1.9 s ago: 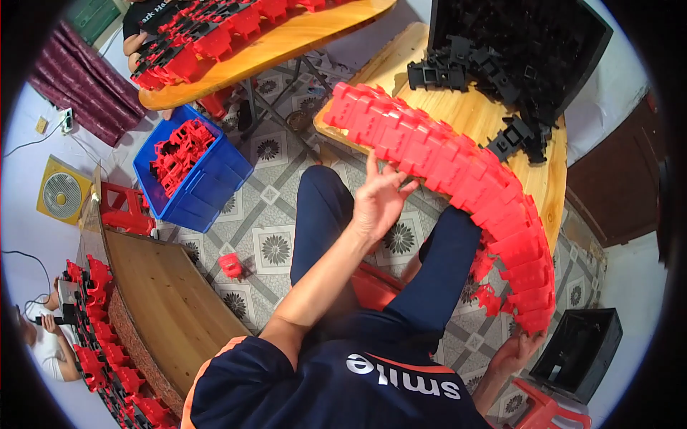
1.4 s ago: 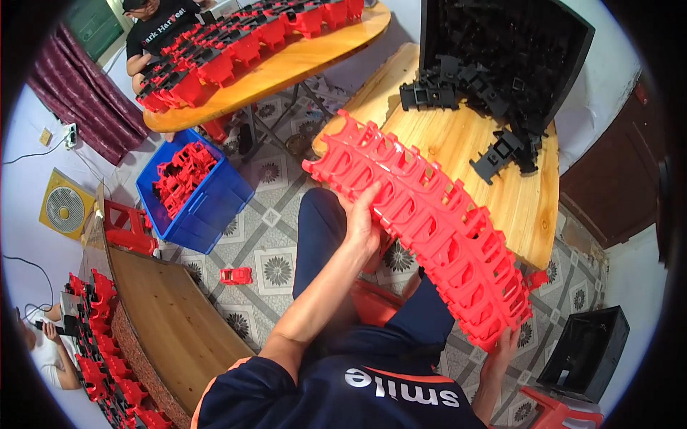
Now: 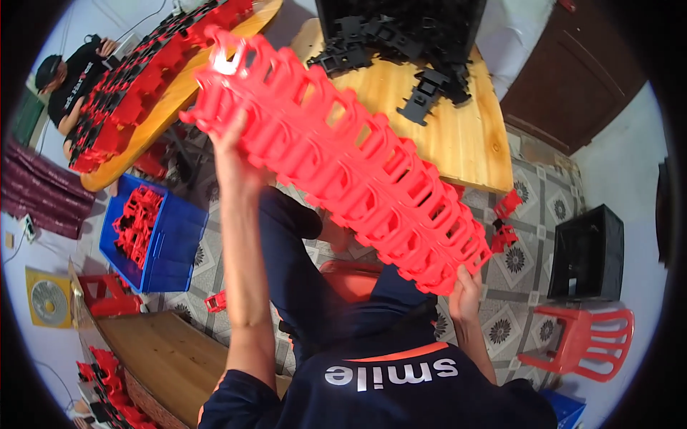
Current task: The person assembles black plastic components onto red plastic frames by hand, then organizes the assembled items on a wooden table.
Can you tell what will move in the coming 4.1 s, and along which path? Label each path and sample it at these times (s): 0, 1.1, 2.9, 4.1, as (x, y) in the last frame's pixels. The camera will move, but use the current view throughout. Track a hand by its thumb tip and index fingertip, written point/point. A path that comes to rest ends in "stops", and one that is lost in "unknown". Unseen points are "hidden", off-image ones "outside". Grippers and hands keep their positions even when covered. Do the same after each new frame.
long nested stack of red plastic frames: (338, 163) (417, 191) (543, 4) (349, 99)
left hand: (243, 108)/(233, 98) (497, 135)/(496, 142) (524, 136)/(550, 133) (433, 143)/(464, 143)
right hand: (461, 265)/(470, 240) (284, 288)/(271, 288) outside (391, 73)/(403, 50)

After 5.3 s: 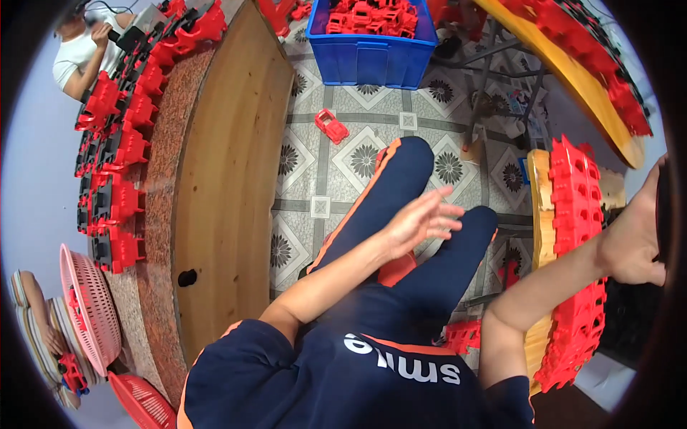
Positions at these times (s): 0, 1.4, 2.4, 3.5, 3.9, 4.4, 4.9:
red plastic frame: hidden (449, 182) (554, 273) (564, 270) (566, 221) (509, 125) (488, 105)
black plastic base plate: hidden hidden (603, 288) (568, 282) (568, 229) (513, 129) (492, 109)
left hand: (437, 193)/(450, 188) (418, 155)/(468, 170) (572, 248)/(567, 245) (575, 277)/(586, 210) (576, 215)/(565, 167) (517, 179)/(485, 93) (498, 144)/(461, 71)

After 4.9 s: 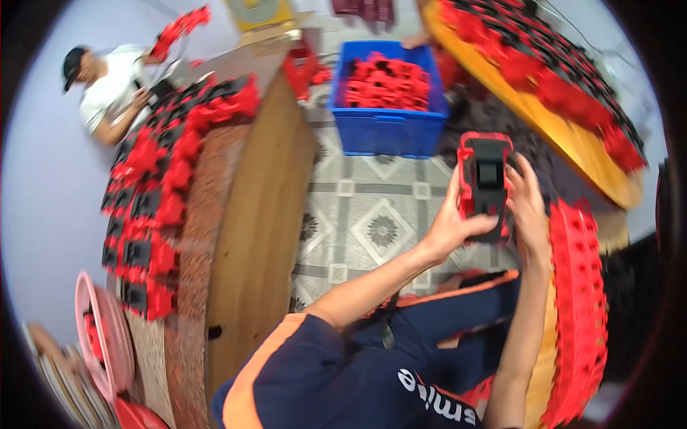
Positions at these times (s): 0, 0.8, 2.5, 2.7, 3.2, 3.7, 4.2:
red plastic frame: hidden hidden (582, 327) (582, 329) (575, 328) (569, 322) (565, 328)
black plastic base plate: hidden hidden (613, 358) (617, 366) (599, 351) (590, 345) (579, 336)
left hand: (492, 222)/(460, 154) (260, 54)/(247, 74) (587, 323)/(586, 291) (588, 324)/(587, 292) (579, 326)/(580, 296) (574, 323)/(578, 287) (572, 331)/(577, 286)
right hand: (516, 181)/(516, 157) (491, 308)/(493, 298) (622, 356)/(616, 362) unknown

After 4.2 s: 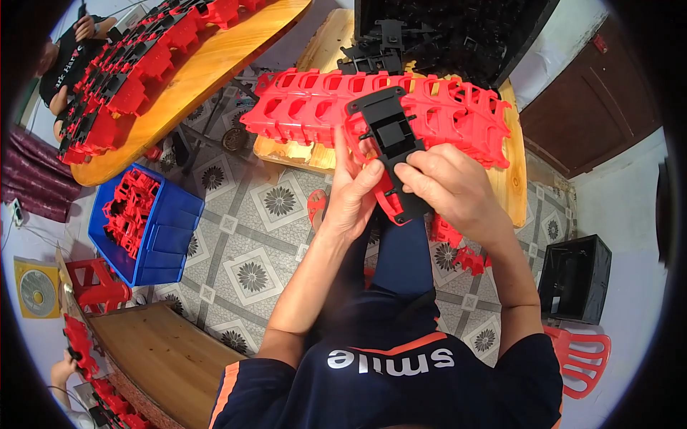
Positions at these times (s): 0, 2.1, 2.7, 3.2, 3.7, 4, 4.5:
red plastic frame: hidden hidden (493, 140) (448, 104) (391, 123) (373, 135) (362, 171)
black plastic base plate: hidden hidden hidden hidden (461, 66) (465, 47) (395, 131)
left hand: (383, 163)/(347, 123) (73, 289)/(71, 286) (475, 164)/(483, 142) (447, 105)/(438, 91) (362, 121)/(376, 111) (327, 134)/(382, 113) (316, 180)/(361, 137)
right hand: (416, 192)/(404, 170) (346, 215)/(341, 191) (508, 163)/(502, 162) (512, 114)/(507, 100) (467, 85)/(455, 65) (478, 44)/(471, 35) (420, 157)/(417, 132)

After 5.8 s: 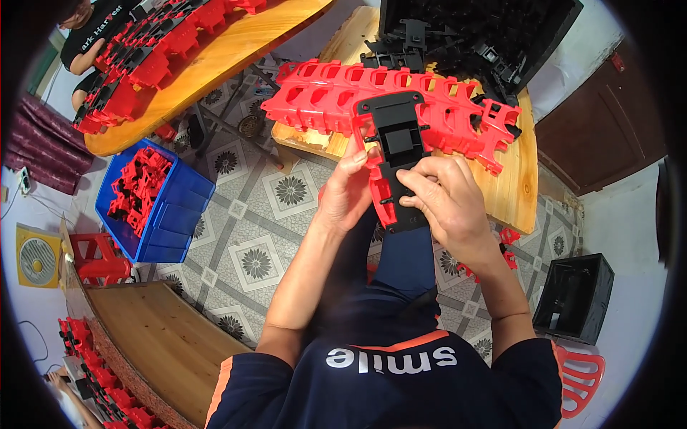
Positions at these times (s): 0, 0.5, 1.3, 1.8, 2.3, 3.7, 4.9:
red plastic frame: (384, 164) (400, 158) (192, 229) (62, 311) hidden hidden hidden
black plastic base plate: (400, 161) (408, 157) (195, 228) (55, 307) hidden hidden hidden
red plastic frame: (494, 133) (494, 133) (494, 133) (494, 133) (494, 133) (427, 181) (423, 188)
black plastic base plate: hidden hidden hidden hidden hidden (505, 108) (468, 166)
left hand: (362, 153)/(376, 125) (397, 136)/(377, 104) (233, 257)/(169, 234) (55, 296)/(55, 296) (145, 144)/(148, 146) (467, 197)/(425, 145) (436, 177)/(415, 145)
right hand: (409, 199)/(405, 175) (405, 115)/(405, 101) (253, 250)/(236, 186) (299, 278)/(289, 265) (313, 278)/(311, 263) (518, 167)/(513, 161) (468, 203)/(469, 176)

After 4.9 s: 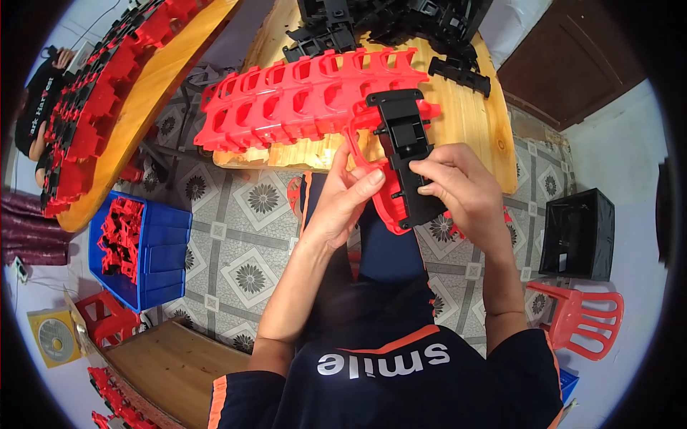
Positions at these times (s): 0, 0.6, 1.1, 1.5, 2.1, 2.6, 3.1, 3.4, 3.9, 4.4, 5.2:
red plastic frame: (384, 172) (397, 175) (299, 159) outside outside outside outside outside hidden hidden hidden
black plastic base plate: (409, 157) (408, 180) (264, 206) outside outside outside outside outside hidden hidden hidden
red plastic frame: hidden hidden hidden hidden hidden hidden hidden hidden hidden (439, 96) (449, 108)
left hand: (381, 171)/(357, 135) (403, 186)/(354, 135) (292, 240)/(215, 198) outside/(150, 428) unknown
right hand: (425, 191)/(418, 163) (395, 137)/(399, 110) (313, 219)/(298, 170) (234, 272)/(218, 258) (260, 251)/(252, 245) (269, 247)/(260, 241) (274, 248)/(264, 242) (273, 252)/(263, 247) (271, 263)/(262, 258) (406, 181)/(437, 160) (467, 171)/(468, 160)

